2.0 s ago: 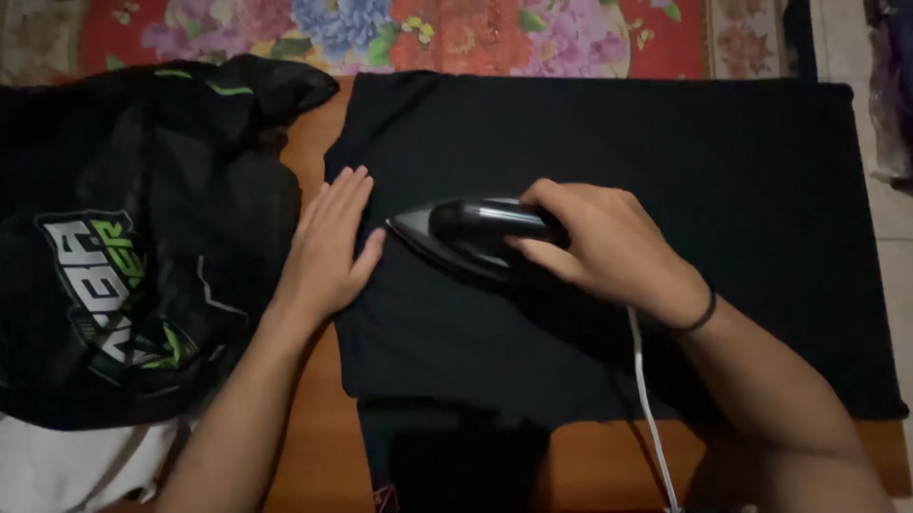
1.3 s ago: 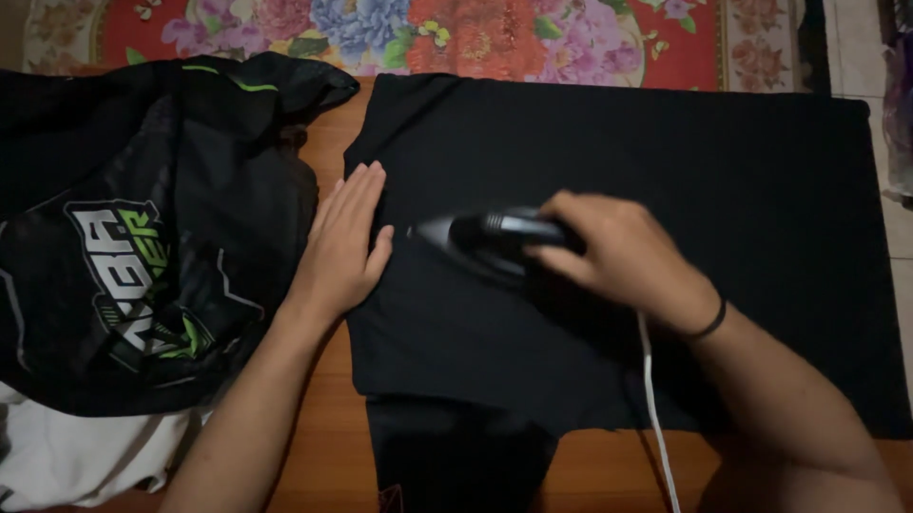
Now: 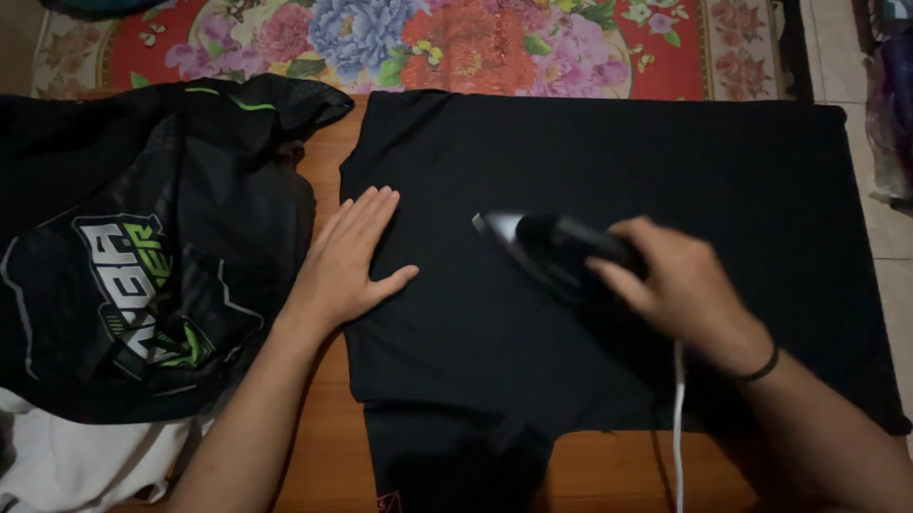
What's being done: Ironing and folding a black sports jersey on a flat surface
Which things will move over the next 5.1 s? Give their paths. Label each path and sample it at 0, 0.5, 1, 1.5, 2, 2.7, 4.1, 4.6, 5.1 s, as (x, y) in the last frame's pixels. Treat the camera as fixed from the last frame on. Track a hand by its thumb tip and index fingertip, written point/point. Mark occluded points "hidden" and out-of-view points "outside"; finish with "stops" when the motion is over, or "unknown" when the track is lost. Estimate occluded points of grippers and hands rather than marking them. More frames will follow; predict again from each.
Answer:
black clothes iron with white cord: (564, 259) (664, 209) (523, 287) (555, 281) (560, 278) (527, 284) (490, 299) (655, 160) (642, 224)
left hand: (416, 270)/(397, 194) (408, 273)/(393, 196) (406, 255)/(389, 198) (403, 256)/(390, 199) (402, 254)/(393, 201) (402, 260)/(391, 208) (392, 246)/(392, 207) (400, 260)/(388, 202) (399, 258)/(388, 201)
right hand: (605, 269)/(612, 234) (697, 215)/(722, 195) (558, 298)/(557, 261) (591, 293)/(592, 257) (595, 291)/(597, 256) (566, 299)/(559, 262) (530, 316)/(516, 280) (686, 167)/(710, 145) (696, 244)/(689, 202)

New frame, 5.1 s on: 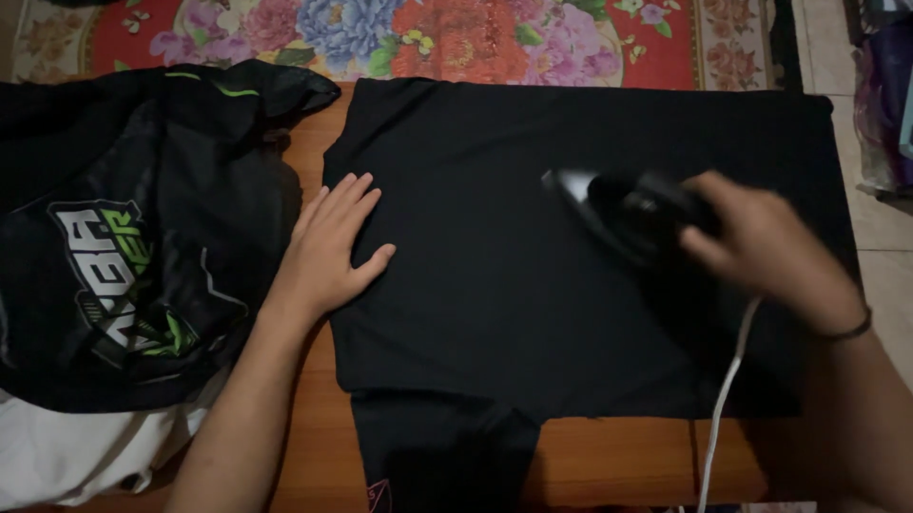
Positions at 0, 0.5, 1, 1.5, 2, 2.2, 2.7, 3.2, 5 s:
black clothes iron with white cord: (635, 217) (523, 323) (666, 190) (555, 269) (480, 332) (536, 311) (626, 269) (539, 365) (895, 205)
black jersey with pink stripes: (585, 259) (585, 259) (585, 259) (585, 259) (585, 259) (585, 259) (585, 259) (585, 259) (543, 342)
left hand: (390, 247)/(380, 189) (392, 242)/(379, 191) (387, 241)/(379, 188) (375, 235)/(379, 193) (376, 232)/(378, 195) (375, 234)/(378, 196) (372, 240)/(378, 196) (439, 283)/(442, 234) (451, 452)/(444, 424)
right hand: (688, 237)/(681, 195) (578, 358)/(567, 320) (712, 207)/(729, 173) (584, 287)/(579, 254) (521, 346)/(514, 312) (587, 323)/(582, 283) (659, 281)/(675, 244) (563, 380)/(558, 355) outside/(884, 210)

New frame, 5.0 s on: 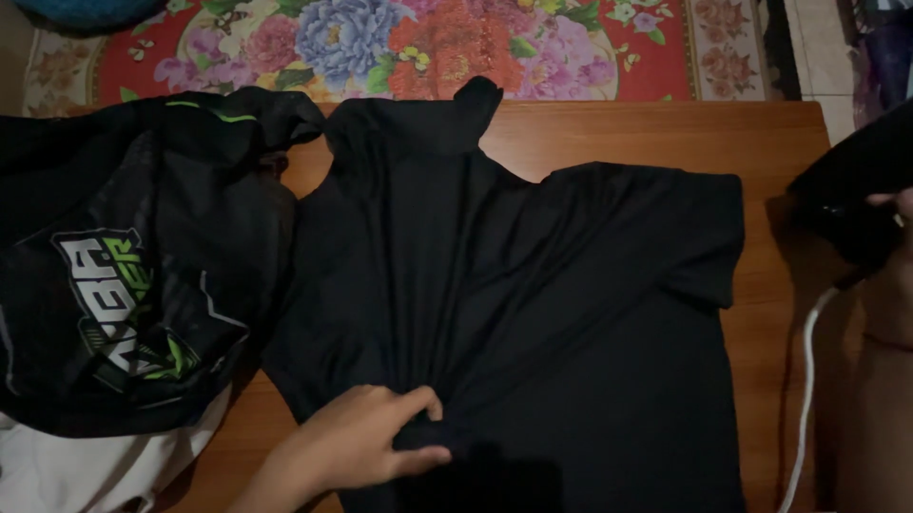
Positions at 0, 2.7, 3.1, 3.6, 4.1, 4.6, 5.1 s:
black clothes iron with white cord: (860, 192) (832, 209) stops
black jersey with pink stripes: (521, 335) (513, 254) (517, 319) (516, 311) (515, 251) (510, 259) (499, 248)
right hand: (901, 193)/(866, 203) (750, 92)/(757, 59) (699, 344)/(693, 294) (692, 235)/(689, 228) (653, 309)/(681, 281) (676, 388)/(683, 387) (738, 245)/(753, 222)

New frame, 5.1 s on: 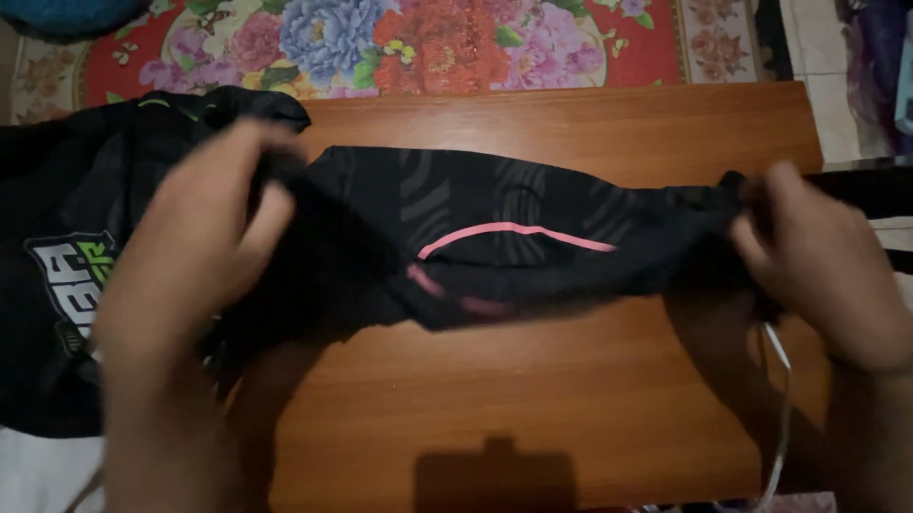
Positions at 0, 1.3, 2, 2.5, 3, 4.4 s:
black clothes iron with white cord: (873, 211) (873, 211) (873, 211) (873, 211) (873, 211) (826, 207)
black jersey with pink stripes: (492, 242) (454, 223) (475, 236) (739, 344) (767, 379) hidden
black jersey with green stripes and lettering: (78, 249) (78, 249) (78, 249) (78, 249) (78, 249) (140, 268)
left hand: (282, 198)/(296, 164) (386, 220)/(388, 173) (422, 244)/(406, 198) (588, 305)/(664, 258) (502, 276)/(533, 217) (136, 190)/(45, 134)
right hand: (738, 231)/(752, 206) (493, 309)/(454, 279) (558, 255)/(564, 173) (826, 359)/(802, 284) (776, 429)/(762, 331) (902, 224)/(880, 234)

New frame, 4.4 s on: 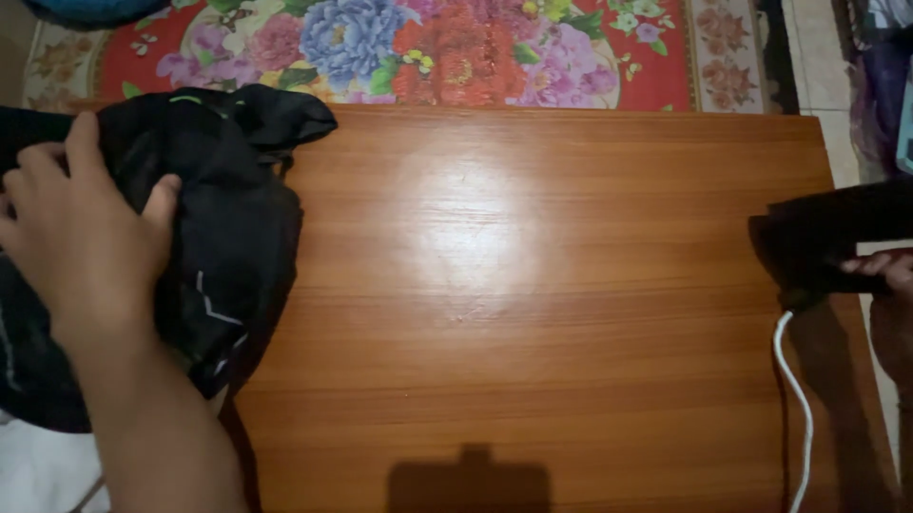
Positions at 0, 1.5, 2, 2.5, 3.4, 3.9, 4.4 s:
black clothes iron with white cord: (842, 235) hidden (842, 233) (842, 228) (838, 216) (842, 228) (849, 233)
black jersey with green stripes and lettering: (164, 256) (459, 305) (469, 326) (467, 323) (462, 323) stops
left hand: (161, 179)/(80, 117) (515, 461)/(548, 441) (473, 219)/(461, 166) (469, 196)/(458, 187) (471, 205)/(468, 183) (582, 405)/(581, 364) (531, 477)/(541, 433)

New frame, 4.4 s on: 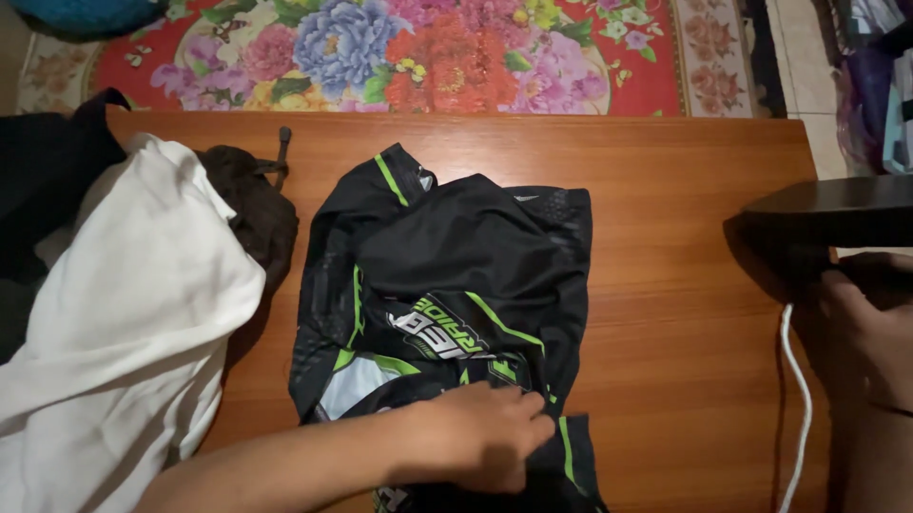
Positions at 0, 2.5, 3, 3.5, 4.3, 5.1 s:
black jersey with green stripes and lettering: (445, 328) (508, 234) (527, 354) (508, 340) (505, 263) (489, 268)
left hand: (521, 486)/(531, 440) (191, 242)/(224, 174) (258, 468)/(332, 405) (386, 223)/(344, 158) (281, 69)/(279, 67) unknown

